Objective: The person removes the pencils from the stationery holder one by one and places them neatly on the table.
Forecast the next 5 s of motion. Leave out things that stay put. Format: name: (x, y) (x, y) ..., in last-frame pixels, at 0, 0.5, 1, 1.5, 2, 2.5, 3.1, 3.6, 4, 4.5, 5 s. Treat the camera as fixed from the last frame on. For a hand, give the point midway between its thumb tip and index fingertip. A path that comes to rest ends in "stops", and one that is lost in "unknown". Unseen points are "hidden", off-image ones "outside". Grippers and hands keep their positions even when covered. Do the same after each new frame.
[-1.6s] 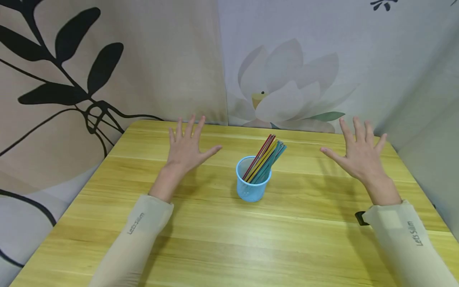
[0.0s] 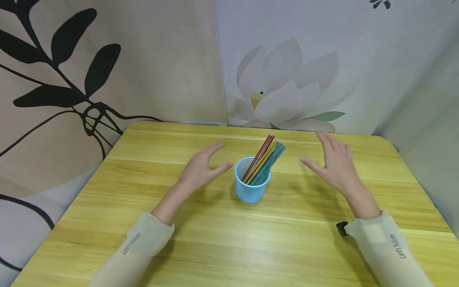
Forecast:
teal pencil with eraser: hidden hidden hidden hidden hidden (271, 164) (272, 163) (275, 161) (279, 156) (283, 152) (293, 142)
left hand: (224, 153) (229, 158) (233, 162) (235, 165) stops
right hand: (305, 145) (297, 149) (288, 153) (282, 157) (275, 158) (267, 163) (266, 161) (271, 155) (276, 147) (284, 138) (294, 128)

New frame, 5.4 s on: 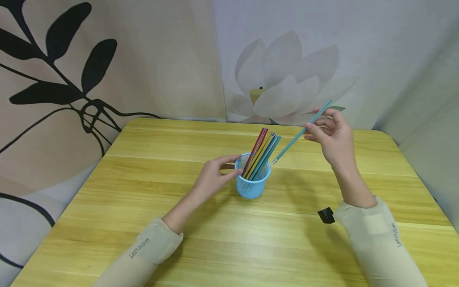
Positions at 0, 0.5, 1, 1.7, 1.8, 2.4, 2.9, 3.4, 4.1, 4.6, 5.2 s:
teal pencil with eraser: (302, 132) (309, 132) (312, 134) (311, 138) (310, 139) (304, 144) (301, 149) (298, 154) (296, 160) (293, 164) (292, 167)
right hand: (305, 119) (310, 118) (312, 119) (310, 122) (309, 123) (306, 130) (301, 134) (298, 138) (294, 144) (290, 148) (286, 153)

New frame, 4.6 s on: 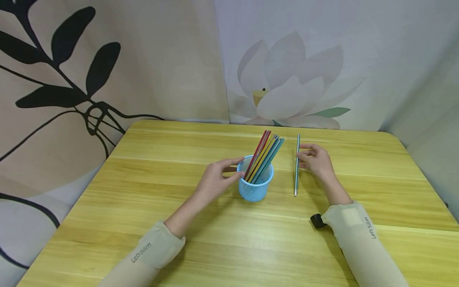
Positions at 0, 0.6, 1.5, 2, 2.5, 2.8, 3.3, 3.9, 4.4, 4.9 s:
teal pencil with eraser: (297, 166) (296, 170) (294, 173) stops
right hand: (294, 150) (290, 155) (289, 159) (289, 160) (289, 160) (288, 159) (288, 158) (286, 157) (284, 156) (277, 156)

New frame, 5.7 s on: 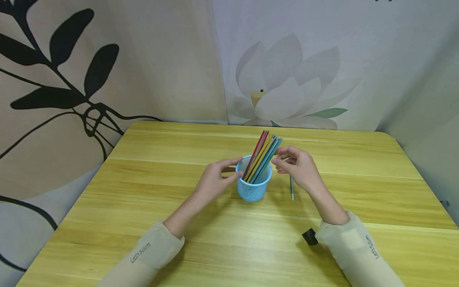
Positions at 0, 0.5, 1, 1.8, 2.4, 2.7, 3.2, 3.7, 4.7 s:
teal pencil with eraser: hidden (269, 161) (269, 161) (270, 160) (273, 156) (275, 156) (279, 153) (285, 147) (309, 137)
right hand: (270, 157) (268, 157) (268, 157) (269, 155) (274, 151) (276, 148) (282, 142) (290, 134) (314, 124)

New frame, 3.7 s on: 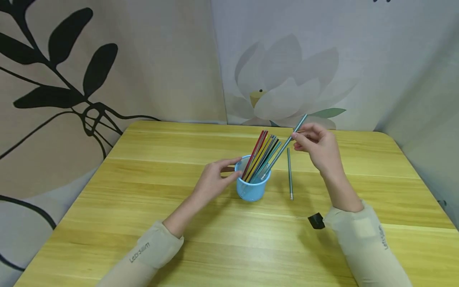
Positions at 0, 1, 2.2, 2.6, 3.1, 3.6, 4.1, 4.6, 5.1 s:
teal pencil with eraser: (285, 146) (308, 137) (311, 151) (308, 155) (306, 161) (301, 167) (300, 170) stops
right hand: (289, 133) (313, 123) (310, 135) (307, 138) (303, 143) (298, 148) (295, 154) (294, 156) (294, 158)

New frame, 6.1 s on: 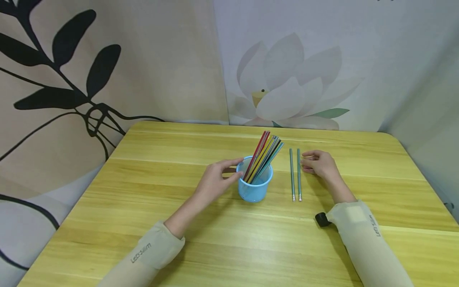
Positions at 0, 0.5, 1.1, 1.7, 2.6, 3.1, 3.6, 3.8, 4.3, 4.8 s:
right hand: (297, 158) (297, 157) (296, 157) (290, 155) (280, 155) (275, 156) (272, 158) stops

